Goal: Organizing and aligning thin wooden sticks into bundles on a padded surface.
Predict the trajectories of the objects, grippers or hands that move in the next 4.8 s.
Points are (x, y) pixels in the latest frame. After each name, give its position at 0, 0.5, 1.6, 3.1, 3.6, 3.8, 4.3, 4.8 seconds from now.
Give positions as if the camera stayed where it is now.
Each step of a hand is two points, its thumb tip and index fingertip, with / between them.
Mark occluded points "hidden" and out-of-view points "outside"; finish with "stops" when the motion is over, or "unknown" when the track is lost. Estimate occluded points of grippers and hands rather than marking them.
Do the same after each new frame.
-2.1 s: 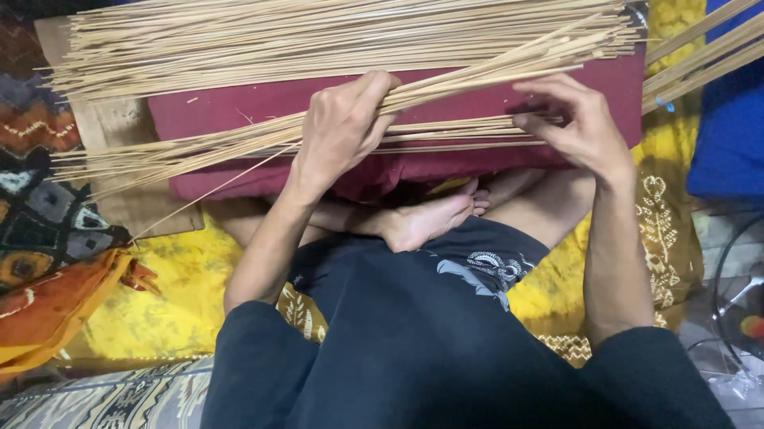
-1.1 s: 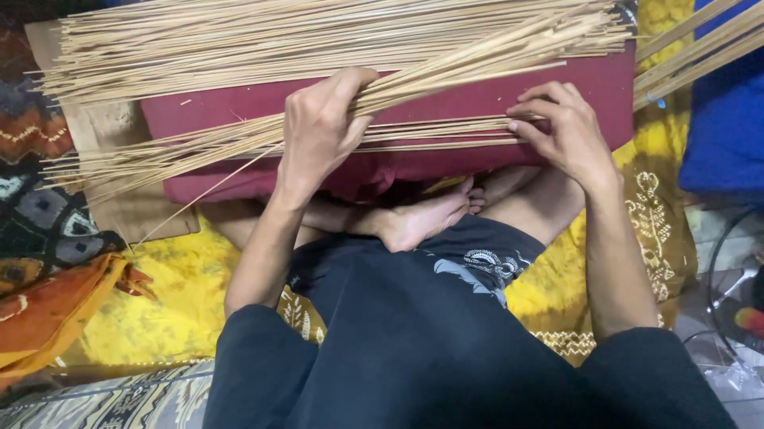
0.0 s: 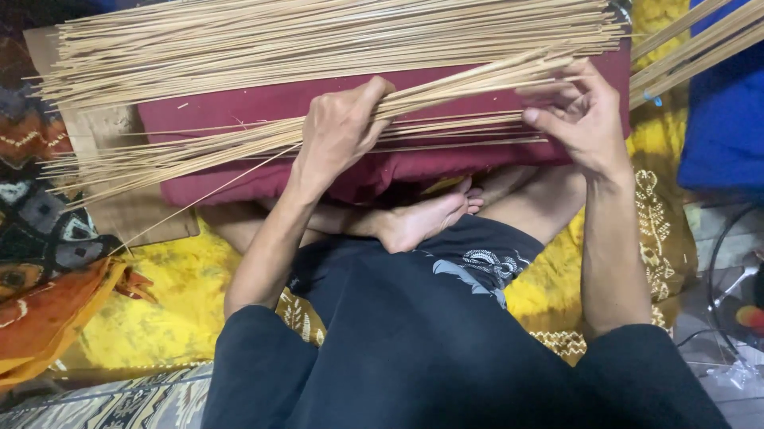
small bundle of thin wooden sticks: (320, 126) (326, 119) (326, 127) (324, 124) (325, 122) (326, 127) (328, 131) (346, 127)
thin wooden stick: hidden hidden hidden hidden hidden hidden (346, 104) (358, 92)
left hand: (380, 114)/(384, 89) (367, 112)/(370, 83) (391, 118)/(389, 102) (389, 112)/(386, 91) (381, 119)/(382, 88) (397, 117)/(389, 106) (406, 129)/(396, 112) (406, 128)/(400, 103)
right hand: (530, 122)/(553, 78) (509, 139)/(510, 127) (514, 127)/(513, 125) (535, 100)/(539, 82) (536, 117)/(535, 108) (534, 112)/(538, 111) (536, 128)/(548, 83) (553, 62)/(563, 30)

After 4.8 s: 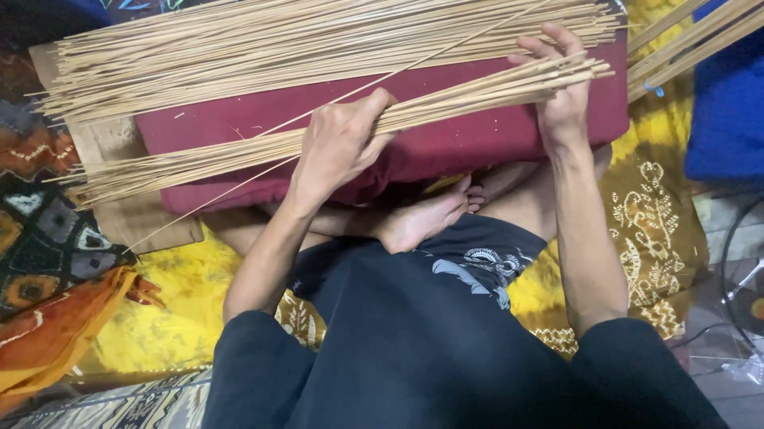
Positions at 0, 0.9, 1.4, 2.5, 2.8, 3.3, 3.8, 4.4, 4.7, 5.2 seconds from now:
small bundle of thin wooden sticks: (334, 132) (324, 136) (323, 128) (303, 135) (310, 133) (309, 142) (305, 153) (258, 163) (265, 169) (240, 161)
left hand: (393, 131)/(386, 106) (395, 135)/(391, 102) (393, 118)/(383, 92) (387, 121)/(380, 98) (390, 122)/(386, 96) (392, 132)/(384, 106) (393, 143)/(383, 133) (406, 139)/(401, 145) (409, 139)/(403, 143) (355, 141)/(348, 145)
right hand: (539, 60)/(547, 27) (556, 73)/(543, 67) (564, 83)/(569, 74) (525, 109)/(528, 98) (540, 106)/(565, 86) (519, 117)/(524, 100) (651, 87)/(612, 48) (560, 105)/(515, 73) (468, 161)/(463, 118) (497, 136)/(500, 127)

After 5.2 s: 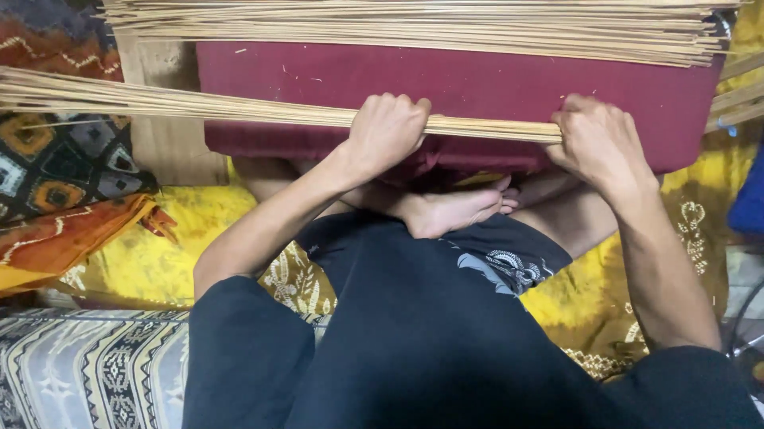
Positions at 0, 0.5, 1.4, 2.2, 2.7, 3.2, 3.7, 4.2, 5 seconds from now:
small bundle of thin wooden sticks: (292, 114) (315, 111) (318, 91) (321, 88) (322, 84) (324, 87) (339, 88) (336, 92) (339, 99)
left hand: (414, 115)/(405, 118) (424, 123)/(412, 107) (450, 127)/(467, 94) (454, 118)/(463, 102) (451, 116)/(461, 95) (505, 128)/(505, 81) (511, 121)/(516, 95) (486, 132)/(487, 84) (441, 118)/(428, 70)
right hand: (563, 138)/(568, 129) (527, 137)/(586, 134) (525, 131)/(535, 89) (504, 84)/(509, 89) (486, 123)/(512, 74) (538, 117)/(543, 95) (607, 113)/(634, 71) (510, 114)/(529, 72) (480, 132)/(514, 74)

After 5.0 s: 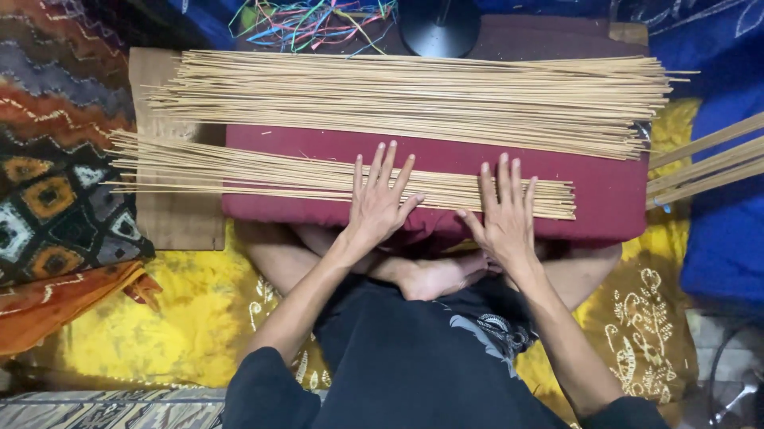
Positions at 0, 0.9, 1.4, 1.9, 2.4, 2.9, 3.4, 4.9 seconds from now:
thin wooden stick: hidden hidden hidden hidden (452, 135) (497, 168) (492, 196) (402, 187)
left hand: (424, 197)/(413, 157) (424, 196)/(410, 157) (439, 123)/(436, 104) (439, 124)/(437, 117) (429, 134)/(428, 131) (452, 164)/(451, 161) (415, 193)/(416, 190) (403, 182)/(401, 179)
right hand: (458, 209)/(483, 165) (454, 208)/(481, 165) (471, 117)/(473, 104) (478, 124)/(480, 120) (497, 143)/(499, 136) (480, 171)/(477, 164) (489, 199)/(493, 200) (504, 195)/(504, 191)

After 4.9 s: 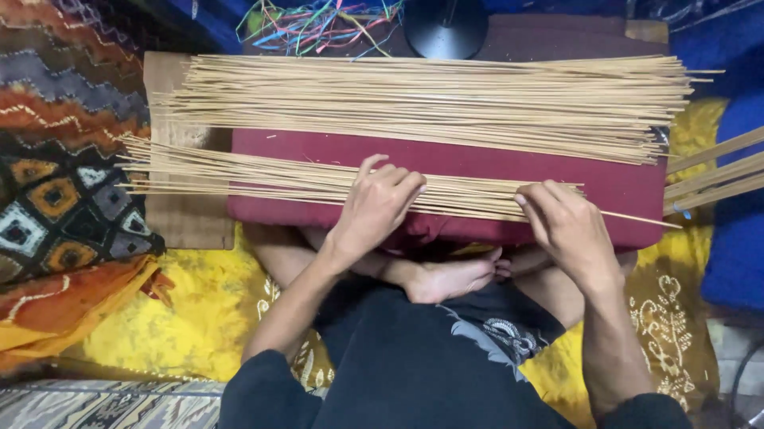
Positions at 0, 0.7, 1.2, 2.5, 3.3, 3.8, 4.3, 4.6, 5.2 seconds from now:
thin wooden stick: (420, 193) (312, 187) (361, 190) hidden hidden hidden hidden hidden hidden
thin wooden stick: hidden hidden hidden hidden (498, 145) (522, 182) (525, 201) (522, 204) (511, 205)
left hand: (421, 188)/(419, 185) (459, 203)/(465, 194) (435, 195)/(434, 191) (450, 137)/(450, 127) (451, 137)/(454, 130) (469, 180)/(470, 176) (436, 193)/(437, 188) (425, 193)/(429, 187) (455, 200)/(457, 195)
right hand: (525, 203)/(525, 199) (494, 206)/(498, 207) (510, 208)/(506, 200) (485, 138)/(484, 128) (531, 147)/(533, 144) (493, 186)/(496, 181) (524, 209)/(524, 202) (513, 212)/(515, 207) (492, 208)/(492, 206)

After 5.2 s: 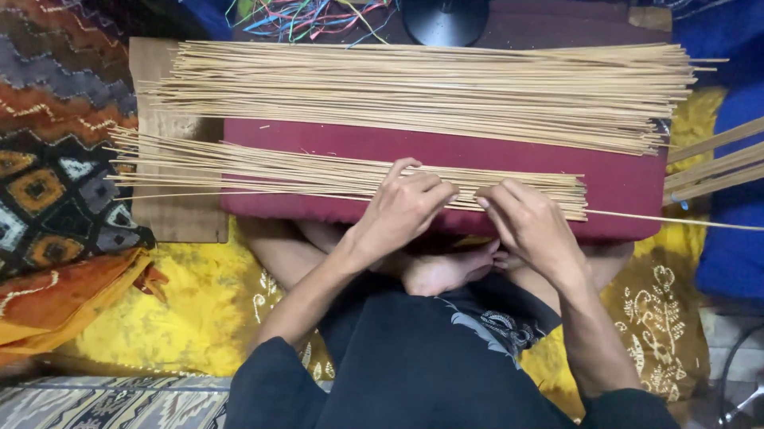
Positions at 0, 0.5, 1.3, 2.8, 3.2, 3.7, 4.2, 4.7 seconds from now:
thin wooden stick: (505, 204) (411, 186) (326, 181) hidden hidden hidden hidden hidden
thin wooden stick: hidden hidden hidden hidden hidden hidden (458, 134) (537, 185)
left hand: (448, 199)/(450, 194) (439, 189)/(437, 186) (435, 187)/(434, 183) (432, 168)/(431, 160) (448, 143)/(446, 130) (444, 143)/(442, 130) (455, 135)/(452, 125) (473, 178)/(467, 173)
right hand: (486, 207)/(486, 204) (503, 195)/(502, 194) (506, 195)/(505, 191) (491, 177)/(493, 176) (476, 146)/(479, 143) (477, 144)/(478, 139) (496, 133)/(498, 130) (497, 185)/(501, 177)

